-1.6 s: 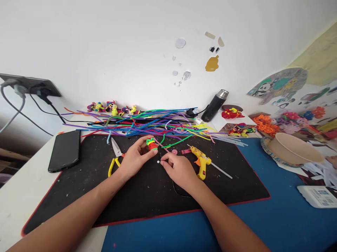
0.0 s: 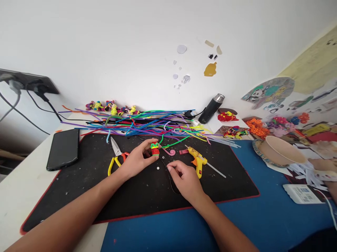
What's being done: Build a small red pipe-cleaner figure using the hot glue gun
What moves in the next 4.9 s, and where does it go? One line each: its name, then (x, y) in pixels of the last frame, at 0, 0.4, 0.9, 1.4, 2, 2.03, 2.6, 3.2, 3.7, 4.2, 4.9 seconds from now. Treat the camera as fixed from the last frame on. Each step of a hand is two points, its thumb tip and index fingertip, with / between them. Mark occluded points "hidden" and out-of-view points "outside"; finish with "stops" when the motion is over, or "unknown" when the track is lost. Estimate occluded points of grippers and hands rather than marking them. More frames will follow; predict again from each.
red and green pipe-cleaner figure: (155, 150) (160, 155) stops
yellow hot glue gun: (198, 159) (198, 159) (198, 159) (198, 159) (200, 161) (200, 160) (183, 135) (184, 143) (180, 145) stops
small googly eye: (158, 168) (158, 168) (158, 168) hidden hidden hidden (157, 144) (163, 146) (158, 143) stops
left hand: (159, 156)/(159, 141) (158, 161)/(159, 149) (156, 157)/(153, 152) (156, 169)/(156, 171) (162, 166)/(162, 169) (162, 166)/(163, 168) (158, 144)/(155, 142) (162, 148)/(158, 145) (161, 145)/(157, 141) (160, 144)/(156, 141) (159, 146)/(156, 143)
right hand: (170, 167)/(168, 170) (204, 168)/(201, 171) (198, 163)/(200, 171) (196, 164)/(200, 172) (201, 166)/(199, 171) (200, 166)/(198, 171) (184, 141)/(183, 148) (180, 149)/(175, 148) (179, 149)/(172, 154) (177, 149)/(175, 158) (175, 150)/(170, 155)

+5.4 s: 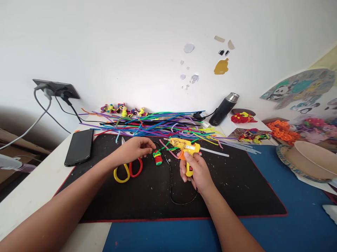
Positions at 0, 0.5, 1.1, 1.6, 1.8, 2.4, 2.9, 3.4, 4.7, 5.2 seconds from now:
yellow hot glue gun: (187, 148) (187, 161) (185, 164) (183, 167) stops
right hand: (185, 151)/(179, 157) (182, 165)/(180, 170) (178, 167)/(181, 180) (177, 171)/(185, 187) (177, 171)/(185, 187) (177, 171)/(187, 185) stops

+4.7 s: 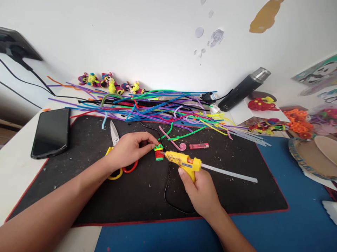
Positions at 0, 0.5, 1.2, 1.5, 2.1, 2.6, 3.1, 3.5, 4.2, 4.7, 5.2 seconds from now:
yellow hot glue gun: (187, 163) (187, 163) (187, 163) (187, 163) (188, 163) (188, 163) (188, 162) (188, 163) (205, 171) (210, 162) (212, 160)
left hand: (155, 145)/(157, 146) (155, 145)/(157, 146) (154, 145)/(157, 145) (155, 145)/(157, 145) (154, 145)/(157, 146) (155, 145)/(157, 146) (156, 144)/(156, 146) (156, 145)/(156, 146) (155, 145)/(156, 146) (154, 139)/(155, 137) (164, 151)/(161, 144)
right hand: (180, 168)/(191, 185) (180, 169)/(192, 186) (180, 169)/(192, 185) (180, 169)/(192, 186) (180, 169)/(193, 185) (180, 169)/(192, 185) (180, 169)/(192, 184) (181, 168)/(192, 185) (193, 172)/(191, 179) (205, 160)/(203, 173) (219, 165)/(214, 164)

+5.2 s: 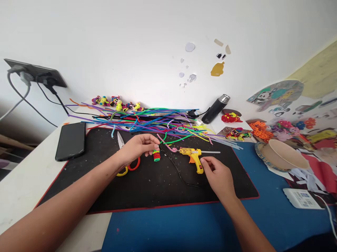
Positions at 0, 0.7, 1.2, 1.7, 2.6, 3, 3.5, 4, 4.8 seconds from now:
red and green pipe-cleaner figure: (156, 155) hidden hidden hidden hidden (156, 155) (159, 157) (162, 159) (162, 160)
left hand: (161, 148)/(159, 145) (170, 165)/(167, 159) (171, 165)/(167, 162) (172, 165)/(167, 165) (170, 159)/(164, 162) (161, 164)/(157, 147) (159, 163)/(161, 151) (160, 165)/(164, 153) (161, 166)/(165, 154)
right hand: (201, 160)/(199, 162) (172, 163)/(169, 163) (168, 165)/(166, 166) (169, 163)/(167, 168) (165, 163)/(167, 167) stops

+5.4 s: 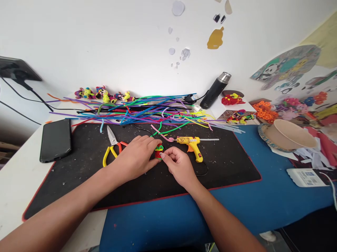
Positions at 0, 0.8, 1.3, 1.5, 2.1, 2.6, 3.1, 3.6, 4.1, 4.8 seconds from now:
red and green pipe-cleaner figure: (158, 152) (159, 152) (159, 152) (160, 152) (159, 151) (159, 151) (159, 149) (152, 138) (150, 136) (156, 142)
small googly eye: (161, 154) (161, 154) (162, 153) (162, 154) (162, 152) (163, 153) (161, 150) (153, 138) (152, 136) hidden
left hand: (157, 157)/(160, 145) (157, 157)/(161, 145) (157, 156)/(162, 145) (158, 156)/(162, 145) (159, 156)/(161, 142) (159, 156)/(161, 144) (160, 155)/(161, 141) (151, 143)/(153, 129) (150, 141)/(153, 126) (154, 147)/(159, 131)
right hand: (160, 153)/(164, 159) (161, 153)/(165, 159) (161, 153)/(165, 158) (162, 152)/(166, 158) (163, 152)/(167, 158) (162, 153)/(166, 158) (164, 151)/(168, 157) (161, 138)/(163, 142) (165, 141)/(165, 146) (162, 143)/(163, 147)

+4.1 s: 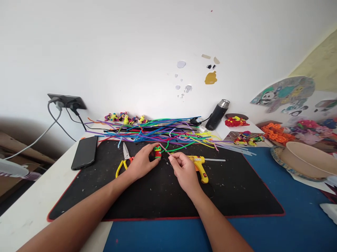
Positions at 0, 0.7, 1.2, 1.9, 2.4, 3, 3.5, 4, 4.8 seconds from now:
red and green pipe-cleaner figure: (157, 152) (162, 158) (163, 160) (163, 160) (163, 160) (163, 160) (163, 160) (160, 154) (162, 159)
small googly eye: (159, 153) hidden hidden hidden hidden hidden hidden (161, 155) (163, 159)
left hand: (158, 157)/(161, 144) (160, 163)/(166, 148) (161, 164)/(167, 150) (161, 164)/(168, 151) (161, 164)/(167, 152) (161, 164)/(168, 151) (161, 165)/(168, 152) (159, 159)/(162, 145) (161, 163)/(166, 149)
right hand: (170, 156)/(170, 162) (168, 158)/(168, 163) stops

